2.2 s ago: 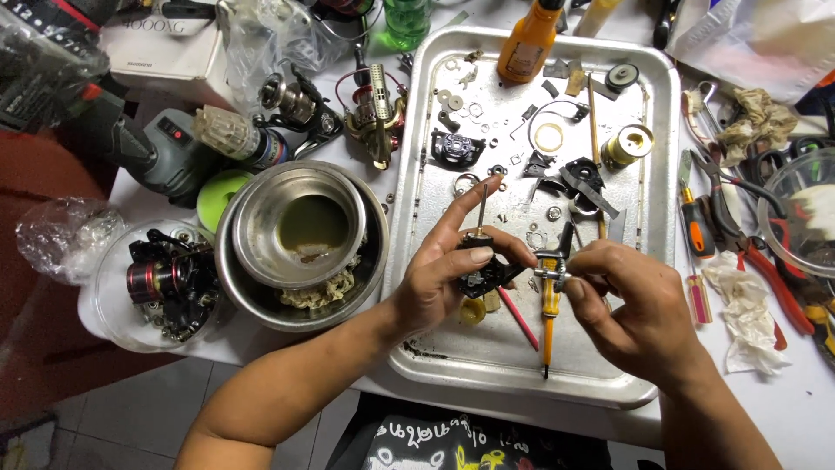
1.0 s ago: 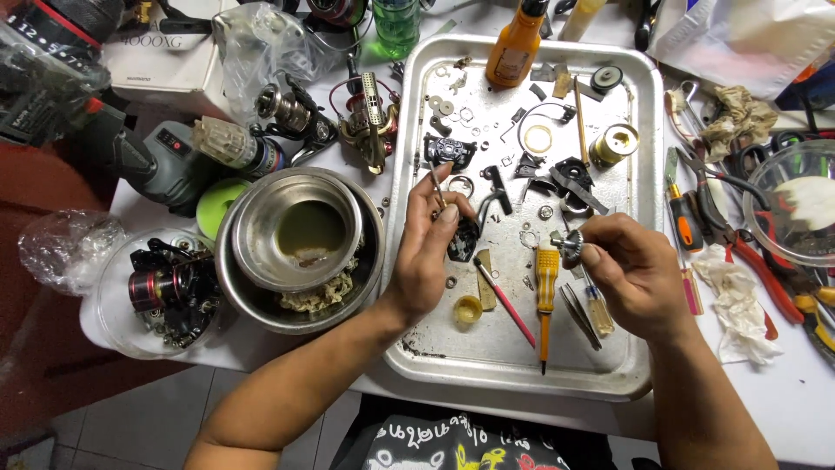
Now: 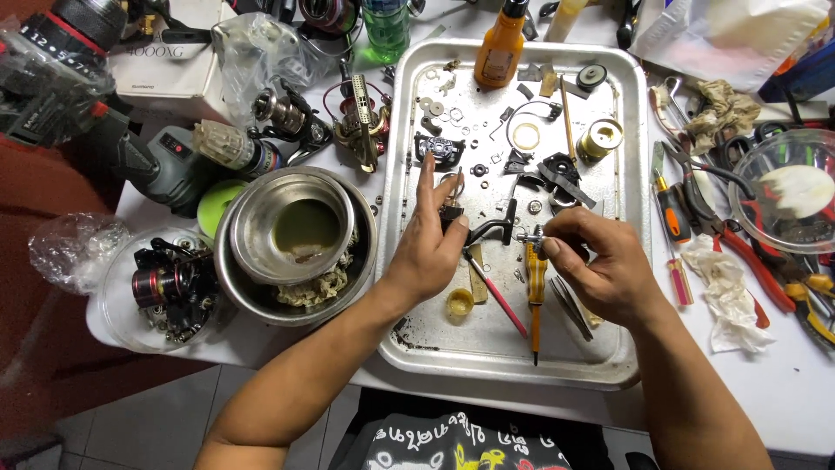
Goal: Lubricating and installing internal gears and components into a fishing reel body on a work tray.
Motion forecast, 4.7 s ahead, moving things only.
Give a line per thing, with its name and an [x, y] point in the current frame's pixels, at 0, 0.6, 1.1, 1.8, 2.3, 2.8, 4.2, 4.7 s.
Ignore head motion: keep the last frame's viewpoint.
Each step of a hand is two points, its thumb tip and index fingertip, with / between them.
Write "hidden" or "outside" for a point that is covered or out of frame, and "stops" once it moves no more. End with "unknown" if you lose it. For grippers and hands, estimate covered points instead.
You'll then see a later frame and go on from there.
round metal drive gear with shaft: [536, 239] [523, 253] [519, 268] [518, 279] [516, 280] [508, 263] [397, 180] [444, 201]
pink-handled brush: [497, 296] [497, 296] [497, 296] [497, 296] [497, 296] [497, 296] [543, 282] [500, 303]
left hand: [467, 224]/[429, 156] [486, 246]/[485, 185] [506, 293]/[516, 243] [515, 298]/[523, 266] [521, 298]/[524, 265] [507, 287]/[505, 245] [396, 192]/[395, 171] [451, 209]/[440, 198]
right hand: [548, 238]/[539, 238] [538, 252]/[522, 254] [533, 271]/[519, 270] [531, 278]/[518, 270] [517, 295]/[511, 273] [522, 272]/[498, 254] [532, 280]/[514, 268] [482, 303]/[471, 296]

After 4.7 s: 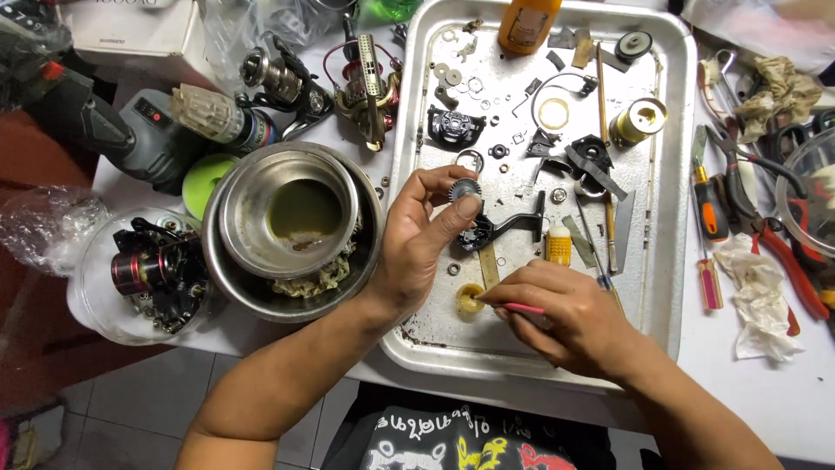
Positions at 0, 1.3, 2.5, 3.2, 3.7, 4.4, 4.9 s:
round metal drive gear with shaft: [465, 193] [516, 245] [524, 262] [520, 253] [489, 210] [494, 214] [511, 236]
pink-handled brush: [519, 307] [647, 270] [638, 254] [633, 246] [524, 308] [578, 285] [632, 251]
left hand: [473, 204]/[458, 188] [519, 265]/[505, 241] [528, 284]/[514, 258] [521, 272]/[511, 252] [498, 227]/[490, 208] [501, 229]/[493, 213] [506, 253]/[494, 240]
right hand: [500, 309]/[487, 299] [622, 274]/[606, 256] [619, 257]/[602, 244] [617, 248]/[600, 241] [501, 306]/[495, 300] [550, 290]/[533, 282] [615, 257]/[603, 237]

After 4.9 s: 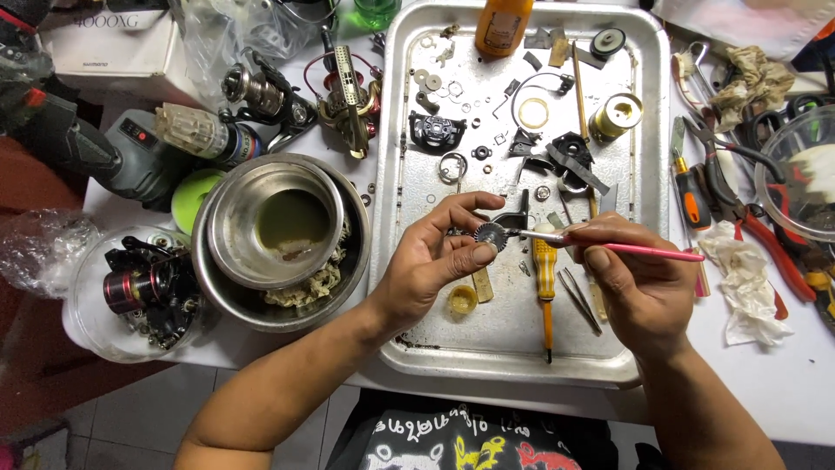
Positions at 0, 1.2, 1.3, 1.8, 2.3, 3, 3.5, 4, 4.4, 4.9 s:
round metal drive gear with shaft: [491, 236] [494, 241] [492, 239] [488, 235] [488, 234] [497, 248] [468, 222] stops
pink-handled brush: [607, 244] [606, 280] [593, 291] [579, 314] [575, 311] [604, 290] [498, 328] [491, 335] [497, 318] [502, 293]
left hand: [487, 253]/[475, 241] [497, 261]/[482, 237] [495, 258]/[477, 238] [490, 250]/[483, 228] [488, 247]/[473, 236] [493, 266]/[498, 245] [477, 235]/[466, 215] [473, 233]/[462, 218] stops
right hand: [595, 251]/[583, 232] [580, 277]/[574, 263] [567, 281]/[560, 266] [543, 296]/[544, 282] [544, 302]/[540, 284] [581, 286]/[569, 266] [481, 316]/[476, 314] [485, 322]/[473, 317] [487, 315]/[466, 313] [494, 300]/[474, 290]

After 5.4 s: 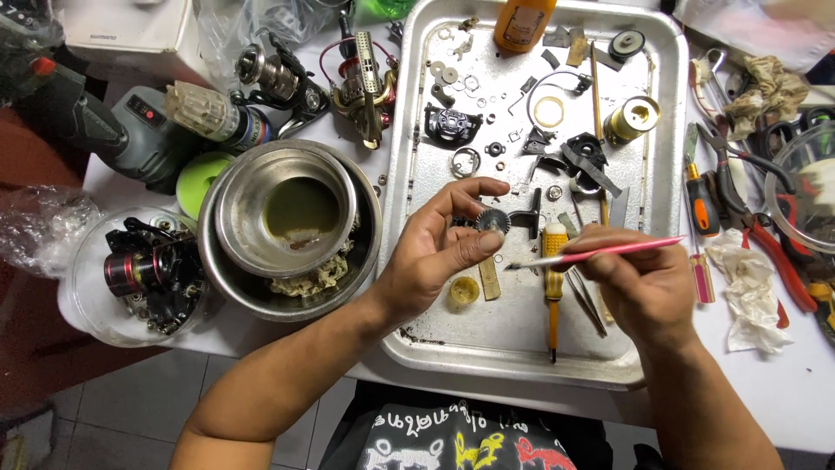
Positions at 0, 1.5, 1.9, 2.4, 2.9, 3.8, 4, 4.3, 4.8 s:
round metal drive gear with shaft: [493, 223] [531, 274] [530, 277] [528, 276] [530, 278] [527, 271] [526, 272] [527, 270] [506, 233]
pink-handled brush: [594, 253] [620, 242] [619, 245] [629, 241] [621, 254] [646, 266] [644, 267] [648, 260] [608, 270]
left hand: [496, 241]/[492, 215] [533, 305]/[524, 270] [533, 304]/[518, 274] [531, 299]/[515, 275] [534, 305]/[513, 275] [525, 288]/[512, 272] [524, 291]/[511, 275] [521, 289]/[511, 270] [503, 248]/[501, 229]
right hand: [594, 262]/[579, 247] [615, 241]/[597, 239] [616, 247]/[598, 238] [631, 242]/[610, 238] [615, 259]/[590, 249] [641, 273]/[613, 261] [634, 273]/[610, 270] [640, 263]/[616, 258] [592, 268]/[570, 268]

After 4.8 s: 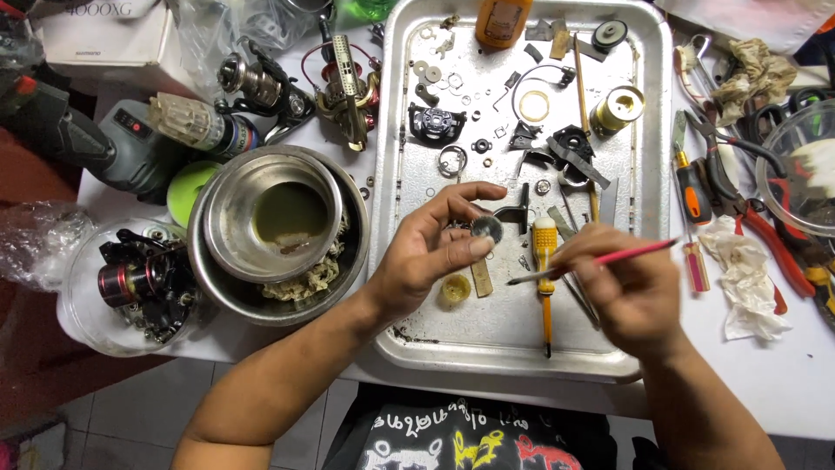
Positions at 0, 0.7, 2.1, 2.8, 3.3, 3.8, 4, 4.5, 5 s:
round metal drive gear with shaft: [487, 230] [492, 241] [489, 228] [504, 250] [505, 249] [504, 245] stops
pink-handled brush: [592, 262] [497, 346] [589, 293] [620, 235] [606, 241] [609, 242] [612, 240] [611, 271] [591, 318]
left hand: [483, 244]/[483, 226] [504, 261]/[495, 231] [491, 245]/[492, 230] [504, 266]/[500, 252] [504, 261]/[494, 251] [503, 259]/[498, 250] [502, 258]/[493, 251] [503, 258]/[489, 251] [509, 260]/[506, 223]
right hand: [576, 261]/[555, 262] [477, 314]/[476, 313] [573, 301]/[554, 293] [619, 236]/[608, 231] [605, 240]/[595, 236] [611, 245]/[604, 240] [609, 241]/[604, 236] [593, 267]/[585, 252] [561, 303]/[563, 287]

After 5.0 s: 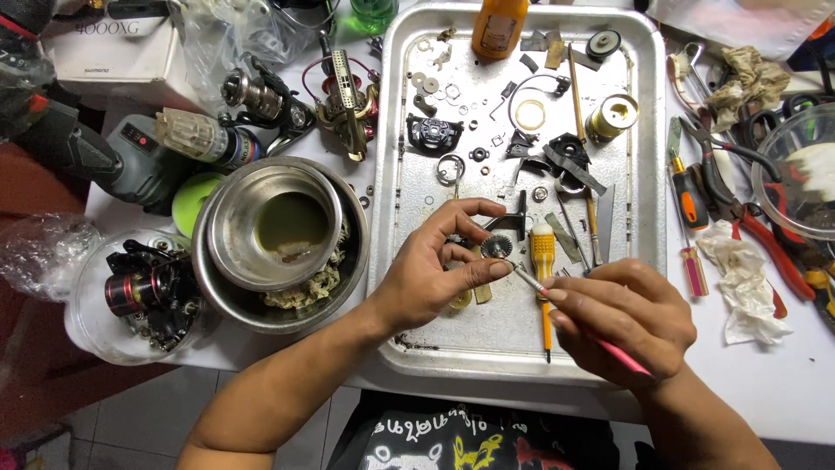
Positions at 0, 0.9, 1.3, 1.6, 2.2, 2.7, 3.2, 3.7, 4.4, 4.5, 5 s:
round metal drive gear with shaft: [496, 248] [491, 240] [501, 253] [501, 253] [502, 244] [501, 255] [477, 229] [482, 234] [490, 251] stops
pink-handled brush: [584, 324] [595, 287] [602, 250] [609, 250] [593, 280] [605, 279] [504, 324] [506, 321] [609, 249] stops
left hand: [504, 267]/[502, 230] [489, 250]/[476, 247] [496, 267]/[484, 255] [497, 269]/[486, 259] [493, 259]/[489, 247] [497, 277]/[500, 254] [480, 249]/[476, 224] [489, 255]/[478, 233] [488, 261]/[482, 259] stops
right hand: [555, 309]/[557, 293] [584, 288]/[578, 270] [599, 245]/[591, 243] [606, 242]/[592, 246] [573, 277]/[567, 267] [592, 277]/[580, 261] [474, 321]/[471, 309] [476, 319]/[468, 304] [612, 251]/[597, 244] [606, 251]/[590, 244] [605, 251]/[588, 244]

